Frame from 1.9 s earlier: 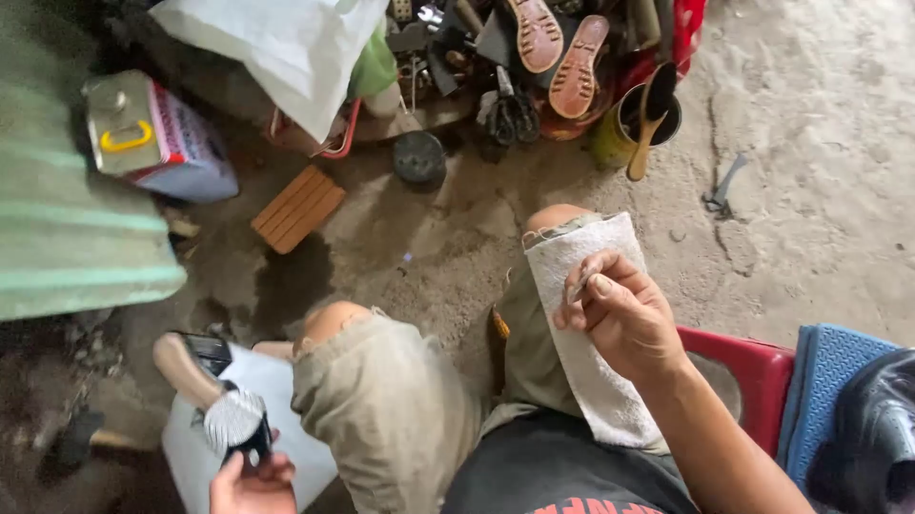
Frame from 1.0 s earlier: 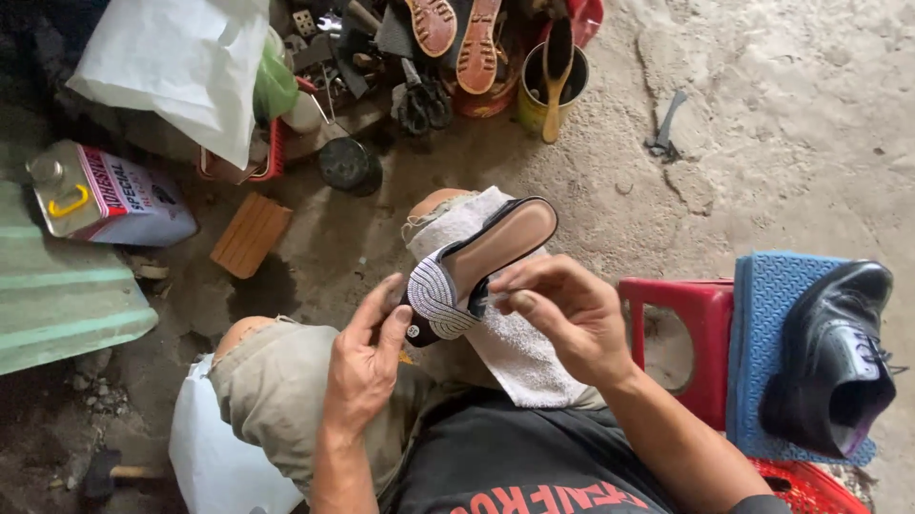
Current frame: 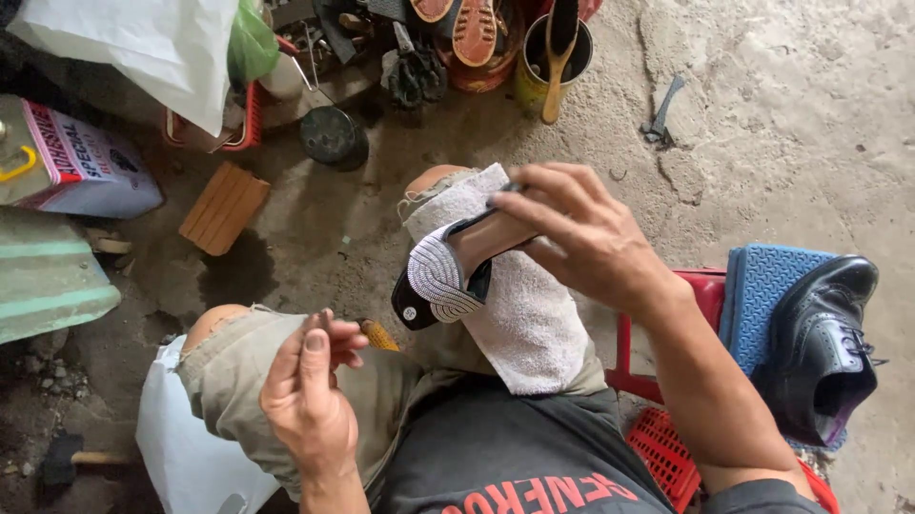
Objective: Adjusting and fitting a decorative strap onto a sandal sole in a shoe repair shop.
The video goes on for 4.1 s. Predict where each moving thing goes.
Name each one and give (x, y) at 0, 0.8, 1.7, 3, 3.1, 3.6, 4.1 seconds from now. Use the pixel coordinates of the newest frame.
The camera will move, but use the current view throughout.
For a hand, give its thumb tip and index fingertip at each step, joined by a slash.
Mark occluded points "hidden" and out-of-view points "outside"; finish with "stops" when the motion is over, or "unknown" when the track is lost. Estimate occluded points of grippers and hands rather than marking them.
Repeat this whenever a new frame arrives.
black heeled sandal with silver braided strap: (469, 254) (370, 384) (492, 301) (447, 250) (447, 248) (438, 246) (436, 245)
small thin dark strip: (323, 317) (198, 320) (169, 382) hidden hidden hidden hidden
left hand: (319, 339)/(326, 317) (208, 333)/(236, 318) (171, 395)/(170, 391) (406, 254)/(397, 214) (411, 255)/(399, 216) (410, 266)/(402, 228) (425, 275)/(419, 271)
right hand: (529, 240)/(498, 197) (435, 435)/(434, 371) (541, 405)/(570, 333) (438, 262)/(438, 252) (439, 262)/(438, 255) (427, 266)/(457, 263) (448, 266)/(463, 263)

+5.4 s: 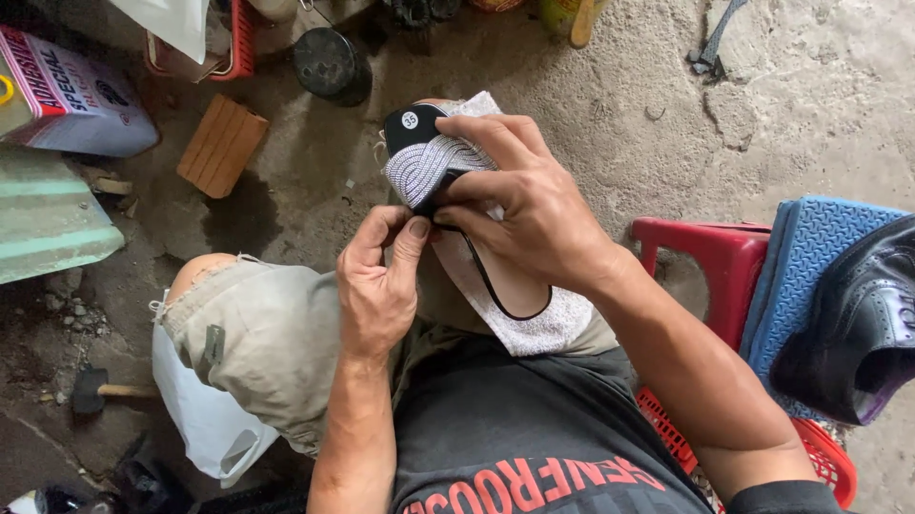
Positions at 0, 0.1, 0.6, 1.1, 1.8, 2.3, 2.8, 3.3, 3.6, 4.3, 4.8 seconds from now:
black heeled sandal with silver braided strap: (440, 194) (437, 194) (419, 222) (399, 275) (418, 256) (444, 217) (448, 220) (442, 213) (441, 218) (441, 222) (453, 218)
left hand: (420, 222)/(423, 233) (419, 223)/(422, 233) (392, 256)/(387, 247) (390, 308)/(357, 309) (392, 279)/(384, 268) (425, 240)/(410, 200) (423, 237)/(409, 203) (420, 242)/(412, 216) (411, 242)/(409, 218) (415, 243)/(418, 210) (427, 236)/(424, 207)
right hand: (440, 214)/(443, 207) (442, 213)/(442, 207) (425, 228)/(430, 227) (390, 294)/(405, 287) (429, 271)/(446, 278) (455, 244)/(467, 245) (451, 242)/(454, 238) (442, 230)/(464, 237) (448, 234)/(462, 240) (452, 232)/(461, 232) (457, 231)/(474, 239)

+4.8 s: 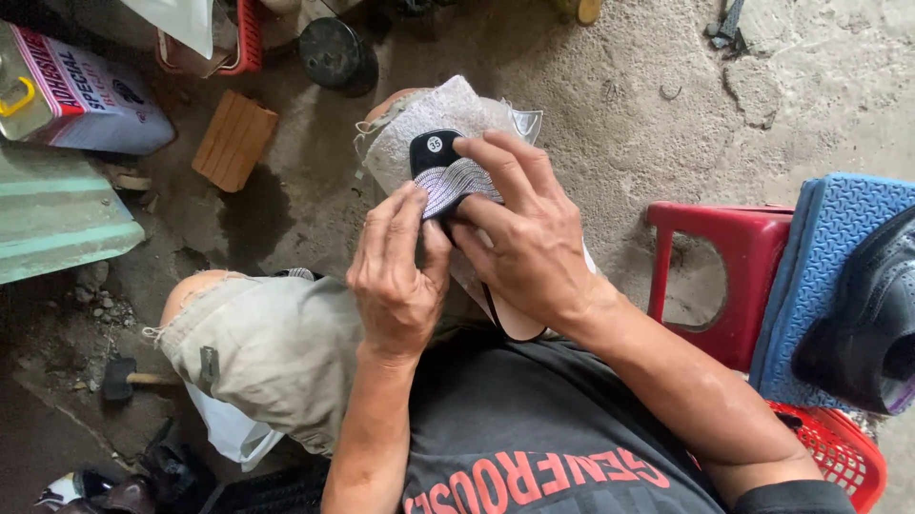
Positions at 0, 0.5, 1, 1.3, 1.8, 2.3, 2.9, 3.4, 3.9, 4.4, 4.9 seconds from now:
black heeled sandal with silver braided strap: (452, 201) (453, 203) (460, 205) (465, 205) (470, 204) (479, 212) (483, 209) (382, 314) (373, 422) (381, 422) (392, 416)
left hand: (425, 219)/(422, 190) (425, 216)/(425, 192) (437, 215)/(430, 194) (449, 218)/(439, 195) (448, 213)/(444, 197) (450, 217)/(454, 189) (454, 207)/(456, 187) (338, 328)/(350, 322) (316, 391)/(318, 385) (309, 387)/(315, 389) (338, 379)/(327, 361)
right hand: (456, 215)/(474, 223) (460, 216)/(474, 226) (458, 223)/(478, 237) (470, 221)/(472, 219) (470, 213)/(485, 225) (480, 226)/(486, 230) (490, 224)/(502, 238) (386, 351)/(376, 343) (347, 404)/(341, 394) (371, 400)/(368, 388) (383, 398)/(372, 384)

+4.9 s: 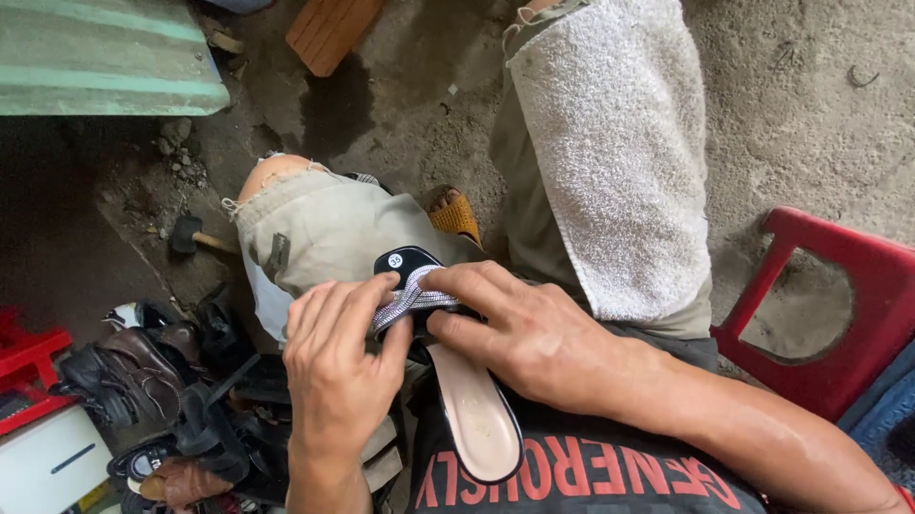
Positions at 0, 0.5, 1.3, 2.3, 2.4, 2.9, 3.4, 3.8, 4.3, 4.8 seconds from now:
black heeled sandal with silver braided strap: (450, 360) (450, 359) (451, 378) (445, 369) (444, 368) (452, 382) (452, 373) (470, 342) (444, 361) (432, 365)
left hand: (401, 305)/(395, 283) (378, 320)/(391, 287) (373, 257)/(414, 244) (396, 236)/(432, 230) (389, 235)/(426, 224) (416, 219)/(463, 225) (413, 236)/(454, 243) (365, 258)/(439, 220) (354, 307)/(406, 245) (354, 288)/(375, 268)
right hand: (447, 340)/(438, 322) (459, 337)/(440, 318) (463, 359)/(430, 344) (431, 323)/(421, 313) (439, 310)/(424, 309) (428, 352)/(419, 336) (449, 354)/(440, 346) (481, 307)/(472, 305) (467, 312)/(428, 290) (439, 324)/(409, 308)

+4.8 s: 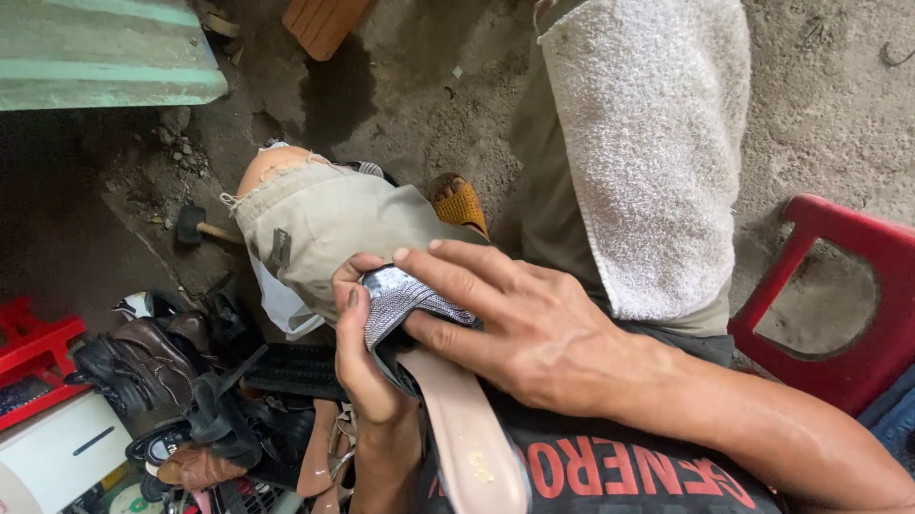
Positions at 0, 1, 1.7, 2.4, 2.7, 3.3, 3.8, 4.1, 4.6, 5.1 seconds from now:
black heeled sandal with silver braided strap: (436, 374) (450, 369) (504, 267) (606, 202) (610, 206) (611, 208) (616, 215) (617, 216) (637, 207) (607, 205)
left hand: (355, 293)/(377, 271) (353, 324)/(363, 293) (457, 265)/(464, 271) (534, 185)/(540, 204) (537, 201)/(547, 221) (534, 185)/(550, 185) (499, 219)/(515, 223) (528, 207)/(563, 150) (539, 186)/(575, 163) (515, 198)/(536, 173)
right hand: (442, 335)/(411, 317) (453, 336)/(432, 320) (525, 297)/(531, 281) (639, 216)/(622, 226) (653, 227)/(627, 226) (637, 242)/(620, 238) (647, 233)/(624, 222) (655, 234)/(630, 231) (656, 237)/(635, 216) (644, 234)/(605, 207)

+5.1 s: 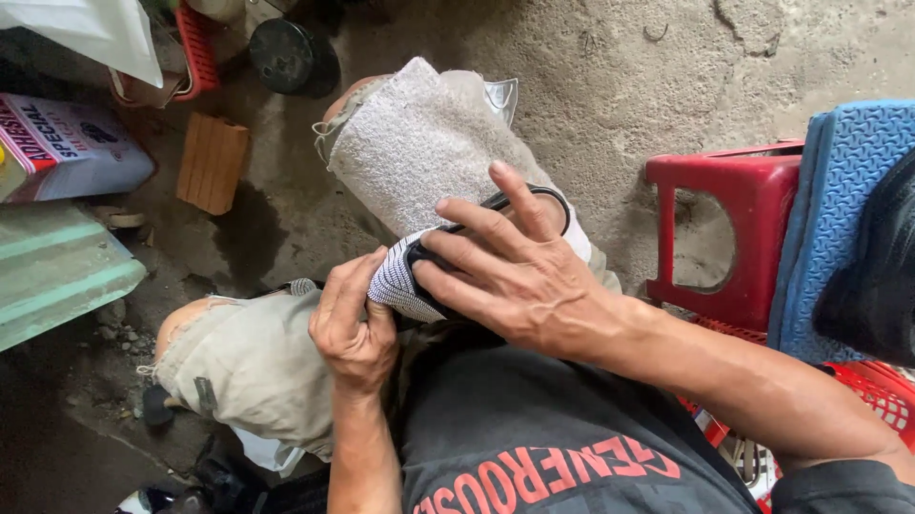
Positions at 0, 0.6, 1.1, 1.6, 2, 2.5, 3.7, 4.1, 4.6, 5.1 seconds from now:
black heeled sandal with silver braided strap: (436, 260) (407, 313) (421, 335) (434, 332) (430, 332) (432, 326) (379, 307) (381, 309) (388, 301) (439, 276)
left hand: (371, 282)/(382, 254) (330, 366)/(344, 335) (382, 396)/(387, 334) (380, 381)/(385, 344) (398, 370)/(378, 329) (373, 394)/(388, 323) (353, 385)/(322, 357) (371, 373)/(330, 363) (385, 363)/(343, 356) (418, 333)/(383, 283)
right hand: (454, 276)/(423, 267) (404, 383)/(409, 373) (423, 394)/(426, 384) (442, 394)/(453, 391) (440, 391)/(442, 389) (447, 390)/(445, 384) (394, 345)/(373, 333) (383, 353)/(366, 336) (374, 364)/(365, 346) (434, 309)/(441, 304)

